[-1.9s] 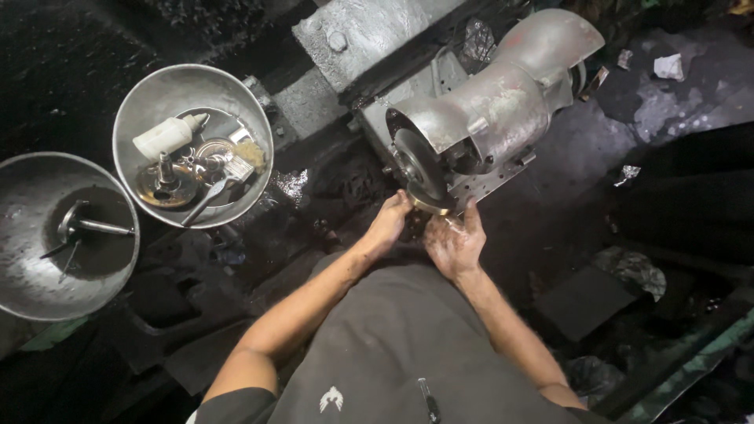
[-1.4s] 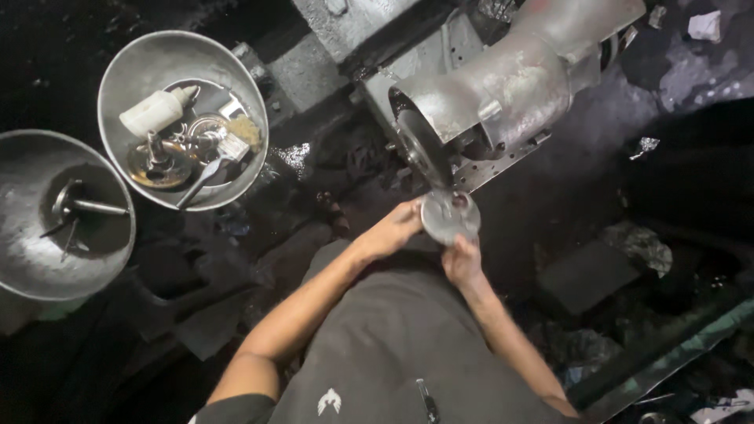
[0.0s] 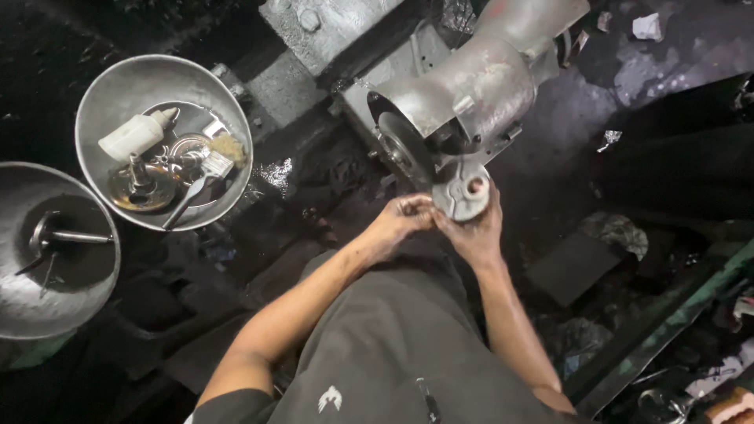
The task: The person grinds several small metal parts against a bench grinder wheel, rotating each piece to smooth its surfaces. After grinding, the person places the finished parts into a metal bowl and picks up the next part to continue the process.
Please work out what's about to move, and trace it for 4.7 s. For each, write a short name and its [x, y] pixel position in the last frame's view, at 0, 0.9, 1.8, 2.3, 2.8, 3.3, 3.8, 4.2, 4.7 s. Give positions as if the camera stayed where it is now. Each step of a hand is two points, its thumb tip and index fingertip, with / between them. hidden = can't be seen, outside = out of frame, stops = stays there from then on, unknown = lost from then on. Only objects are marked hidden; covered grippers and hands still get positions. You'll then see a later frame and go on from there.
round metal disc with shaft: [461, 194] [427, 226] [424, 185] [403, 201] [397, 198] [395, 190] [408, 191] [408, 206] [401, 194]
left hand: [433, 217]/[441, 209] [404, 243]/[413, 220] [406, 198]/[413, 183] [386, 217]/[392, 196] [386, 220]/[386, 203] [392, 203]/[388, 192] [409, 199]/[404, 190] [398, 228]/[398, 206] [395, 214]/[394, 201]
right hand: [433, 210]/[470, 177] [415, 255]/[434, 212] [432, 194]/[427, 185] [408, 212]/[404, 201] [405, 206]/[407, 219] [407, 196]/[403, 211] [421, 194]/[413, 207] [423, 209]/[415, 220] [419, 193]/[410, 213]

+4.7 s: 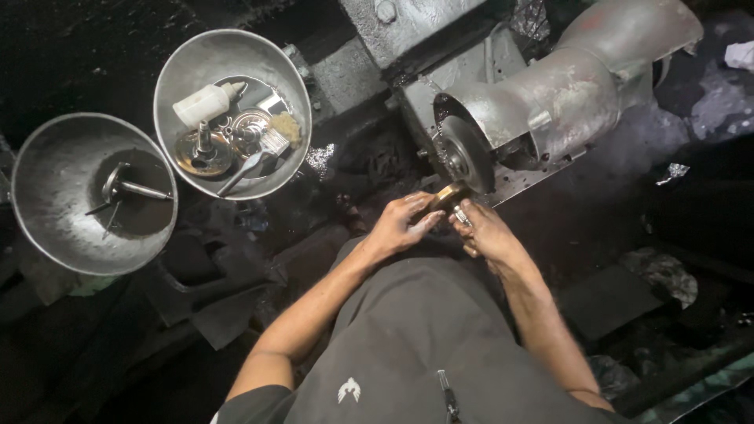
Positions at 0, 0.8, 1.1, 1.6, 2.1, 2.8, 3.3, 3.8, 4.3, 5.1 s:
round metal disc with shaft: [448, 198] [452, 197] [451, 213] [446, 198] [454, 196] [443, 207] [447, 192] [458, 198] [451, 210] [467, 199]
left hand: [439, 217]/[440, 204] [451, 203]/[448, 196] [441, 228]/[441, 209] [439, 211]/[437, 202] [451, 203]/[449, 195] [434, 225]/[433, 210] [444, 204]/[440, 197] [456, 203]/[449, 199] [439, 227]/[441, 204] [440, 207]/[453, 189]
right hand: [465, 200]/[452, 219] [468, 202]/[458, 222] [465, 215]/[452, 230] [466, 201]/[451, 219] [472, 201]/[461, 218] [461, 212]/[447, 229] [468, 197]/[455, 214] [479, 202]/[464, 218] [470, 218]/[453, 235] [482, 207]/[462, 222]

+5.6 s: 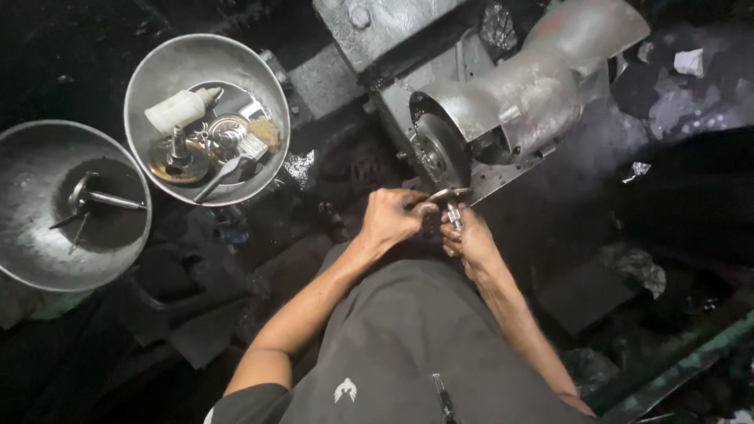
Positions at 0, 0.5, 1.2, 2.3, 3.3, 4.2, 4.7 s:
round metal disc with shaft: [448, 197] [453, 200] [426, 199] [423, 207] [441, 212] [435, 198] [439, 208]
left hand: [430, 205]/[428, 194] [433, 209]/[435, 195] [423, 207]/[422, 198] [415, 225]/[415, 208] [430, 235]/[432, 208] [437, 204]/[427, 203] [428, 227]/[431, 203]
right hand: [464, 205]/[446, 221] [467, 206]/[448, 222] [447, 206]/[435, 220] [447, 207]/[429, 227] [452, 226]/[438, 226] [454, 202]/[447, 219] [451, 214]/[436, 231]

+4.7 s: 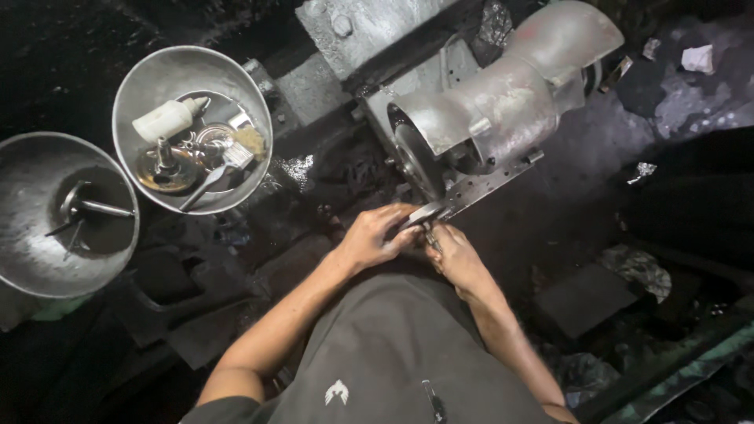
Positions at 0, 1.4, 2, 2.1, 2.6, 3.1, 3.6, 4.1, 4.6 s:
round metal disc with shaft: [424, 216] [410, 207] [410, 196] [409, 196] [405, 214] [409, 204] [406, 207] [409, 199] [417, 202]
left hand: [412, 235]/[415, 211] [401, 228]/[403, 208] [409, 202]/[400, 203] [411, 201]/[403, 204] [399, 230]/[401, 209] [413, 213]/[399, 214] [414, 224]/[411, 214] [414, 198]/[406, 199] [420, 202]/[406, 209]
right hand: [437, 221]/[422, 238] [427, 210]/[413, 225] [426, 200]/[418, 219] [427, 202]/[420, 217] [423, 218]/[416, 234] [435, 207]/[424, 225] [435, 206]/[425, 225] [436, 202]/[424, 225] [441, 206]/[430, 226]

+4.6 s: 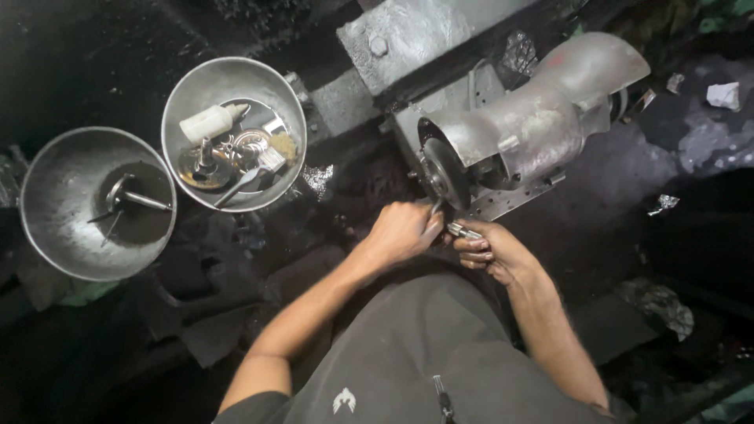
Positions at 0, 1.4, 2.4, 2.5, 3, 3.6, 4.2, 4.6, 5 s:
round metal disc with shaft: [438, 216] [467, 233] [448, 219] [453, 221] [456, 220] [455, 220] [442, 216] [458, 221] [463, 222]
left hand: [441, 215]/[427, 221] [451, 235]/[463, 237] [433, 200]/[448, 210] [441, 205]/[454, 210] [440, 199]/[455, 209] [441, 202]/[457, 208] [434, 210]/[444, 221] [446, 208]/[460, 211] [446, 212]/[458, 209]
right hand: [462, 220]/[450, 239] [480, 236]/[478, 233] [455, 224]/[459, 213] [464, 229]/[468, 211] [460, 225]/[463, 212] [462, 228]/[466, 212] [448, 226]/[450, 211] [471, 224]/[476, 206] [471, 222]/[475, 206]

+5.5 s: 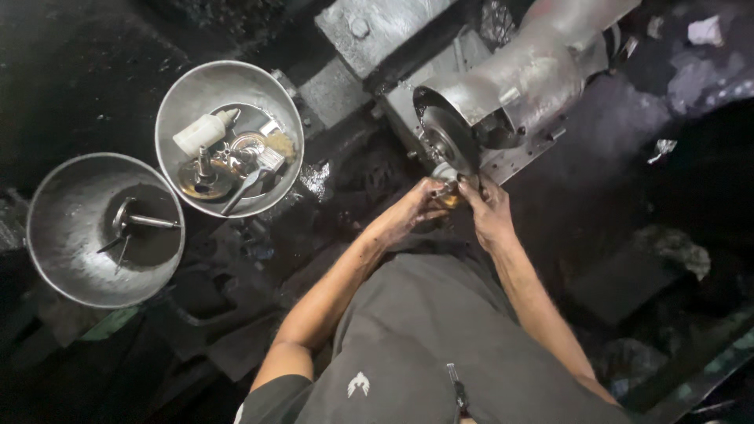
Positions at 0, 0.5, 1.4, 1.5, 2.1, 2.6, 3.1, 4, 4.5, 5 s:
round metal disc with shaft: [454, 191] [490, 186] [453, 188] [452, 188] [466, 191] [456, 178] [458, 182] [452, 183] [461, 193] [452, 184]
left hand: [435, 183]/[449, 186] [466, 189]/[471, 190] [431, 186]/[443, 186] [434, 190]/[444, 188] [457, 187]/[466, 182] [442, 159]/[459, 165] [441, 163]/[462, 171] [438, 168]/[454, 176] [439, 165]/[461, 183] [436, 164]/[453, 177]
right hand: [462, 186]/[460, 173] [492, 191]/[492, 175] [456, 188]/[455, 176] [458, 188]/[456, 176] [478, 189]/[478, 173] [467, 176]/[471, 157] [464, 186]/[469, 172] [459, 185]/[463, 171] [469, 202]/[474, 174] [462, 190]/[465, 161]

